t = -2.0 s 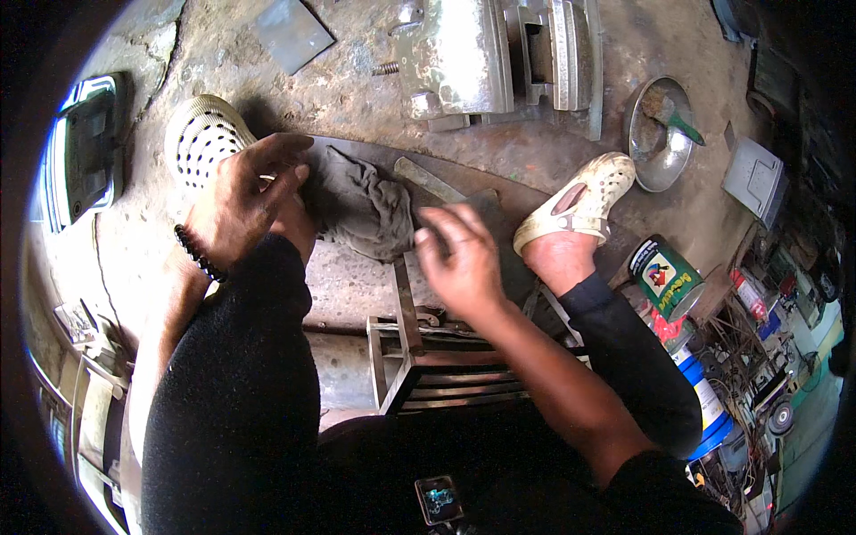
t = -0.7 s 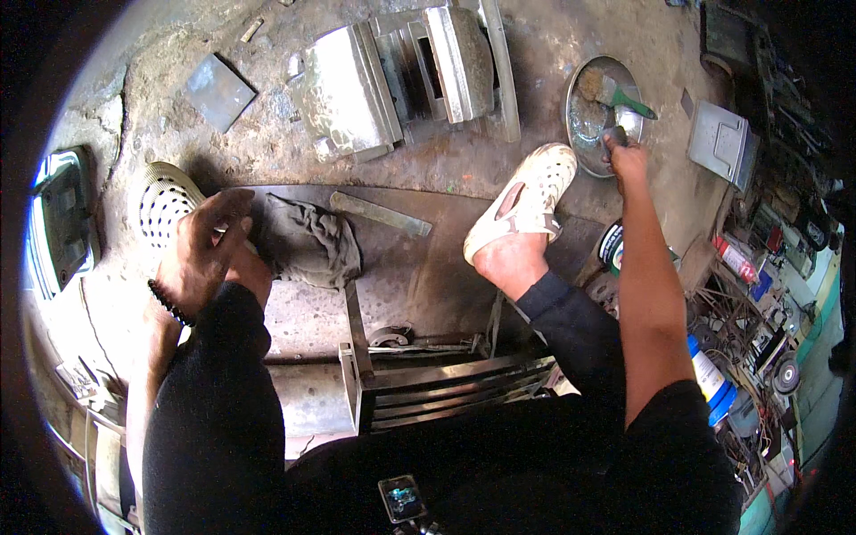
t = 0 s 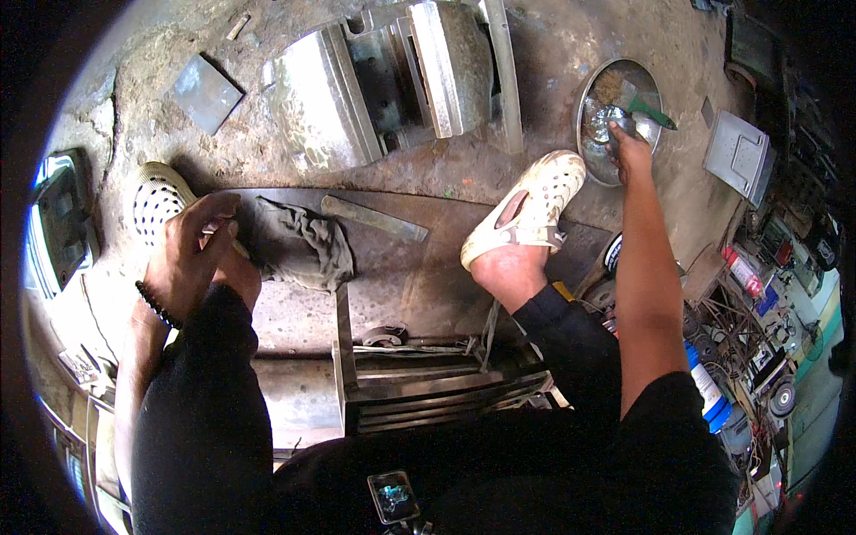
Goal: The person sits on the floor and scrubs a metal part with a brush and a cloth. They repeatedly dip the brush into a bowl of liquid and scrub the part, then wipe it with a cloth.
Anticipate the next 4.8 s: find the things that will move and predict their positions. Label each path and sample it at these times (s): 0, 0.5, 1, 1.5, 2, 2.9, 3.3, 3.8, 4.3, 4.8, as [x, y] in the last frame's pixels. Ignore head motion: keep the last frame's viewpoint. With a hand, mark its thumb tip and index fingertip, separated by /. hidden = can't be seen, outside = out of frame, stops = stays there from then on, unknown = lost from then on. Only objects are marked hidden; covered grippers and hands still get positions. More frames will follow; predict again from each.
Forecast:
small dark sandpaper piece: [618, 128] [615, 115] [453, 190] [416, 154] stops
right hand: [608, 121]/[615, 129] [598, 106]/[607, 121] [431, 177]/[438, 182] [392, 144]/[426, 148] [393, 141]/[405, 153] [397, 140]/[421, 143] [396, 139]/[417, 144] [395, 147]/[424, 153] [396, 148]/[419, 154] [394, 137]/[418, 143]

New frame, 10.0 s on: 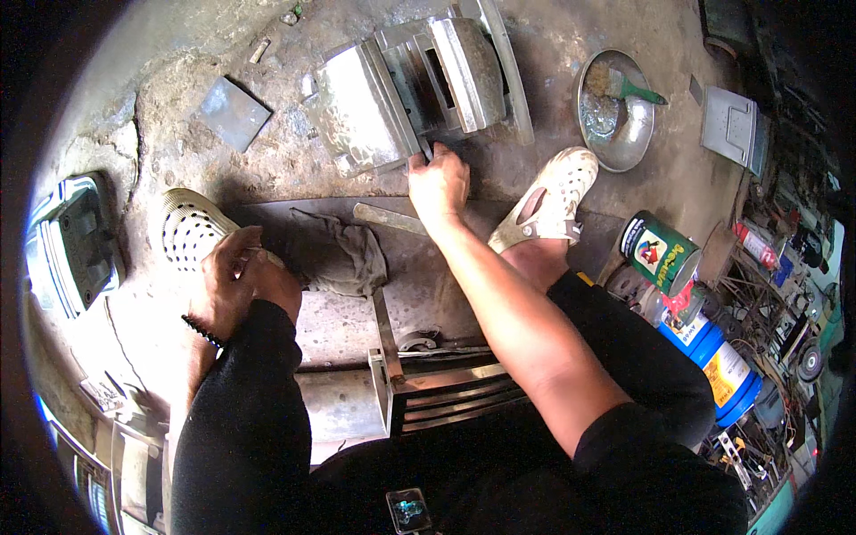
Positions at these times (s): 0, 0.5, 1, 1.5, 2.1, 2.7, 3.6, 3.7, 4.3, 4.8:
grey cloth rag: [338, 254] [338, 254] [338, 254] [338, 254] [338, 254] [338, 254] [338, 254] [323, 256] [405, 185] [398, 180]
small dark sandpaper piece: [427, 151] [426, 147] [426, 144] [426, 153] [428, 149] [425, 143] [469, 219] stops
right hand: [412, 155]/[426, 154] [411, 153]/[429, 148] [409, 152]/[429, 143] [409, 157]/[432, 152] [408, 154]/[431, 152] [405, 155]/[433, 148] [376, 256]/[382, 203] [343, 273]/[329, 227] [425, 192]/[417, 150] [412, 200]/[412, 163]

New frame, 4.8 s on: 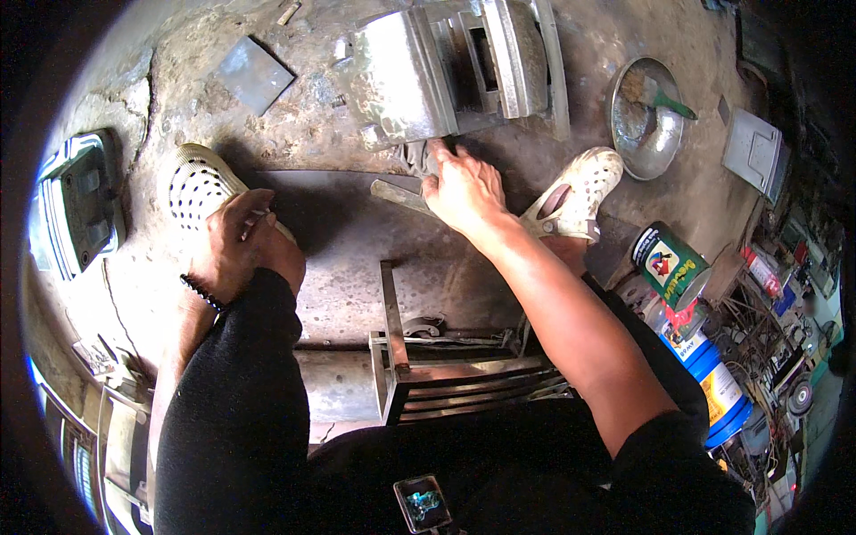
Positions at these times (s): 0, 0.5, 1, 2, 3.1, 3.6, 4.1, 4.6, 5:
grey cloth rag: [420, 160] [436, 194] [423, 178] [444, 181] [430, 198] [371, 261] [377, 235] [339, 223] [354, 231]
left hand: [267, 216]/[267, 193] [263, 218]/[266, 194] [265, 218]/[267, 194] [266, 214]/[268, 191] [266, 223]/[270, 198] [267, 224]/[270, 196] [295, 182]/[297, 162] [269, 138]/[272, 122] [351, 53]/[359, 3]
right hand: [433, 182]/[436, 145] [446, 208]/[450, 160] [441, 180]/[441, 143] [451, 191]/[455, 146] [440, 210]/[443, 169] [380, 284]/[380, 239] [381, 268]/[387, 224] [348, 269]/[332, 234] [479, 208]/[504, 188]

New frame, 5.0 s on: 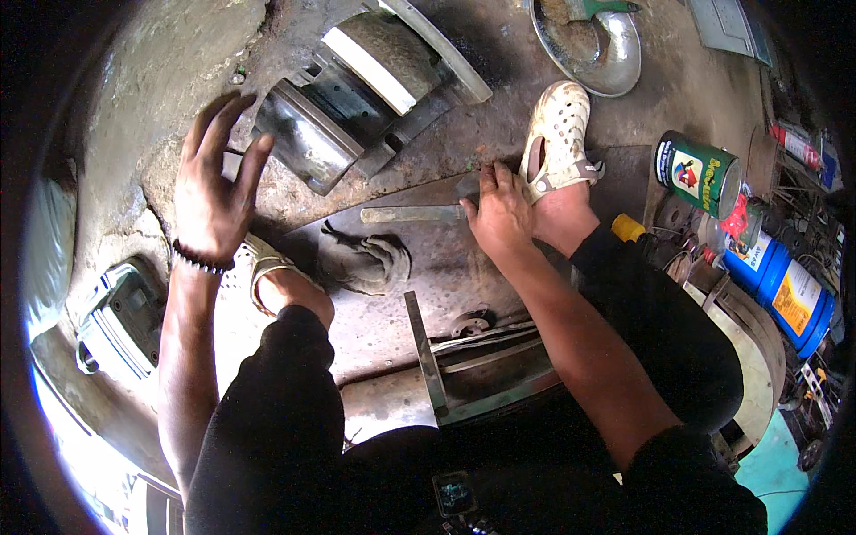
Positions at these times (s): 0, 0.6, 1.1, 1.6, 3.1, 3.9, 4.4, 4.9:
small dark sandpaper piece: [473, 189] [404, 163] [412, 136] [405, 137] stops
left hand: [266, 137]/[250, 99] [332, 117]/[305, 56] [331, 114]/[309, 58] [336, 114]/[310, 57] [339, 112]/[313, 57] [331, 118]/[303, 66] [335, 113]/[309, 61] [318, 110]/[311, 57]
right hand: [472, 195]/[487, 166] [418, 158]/[427, 139] [403, 143]/[424, 130] [389, 141]/[411, 127] [391, 145]/[412, 132] stops

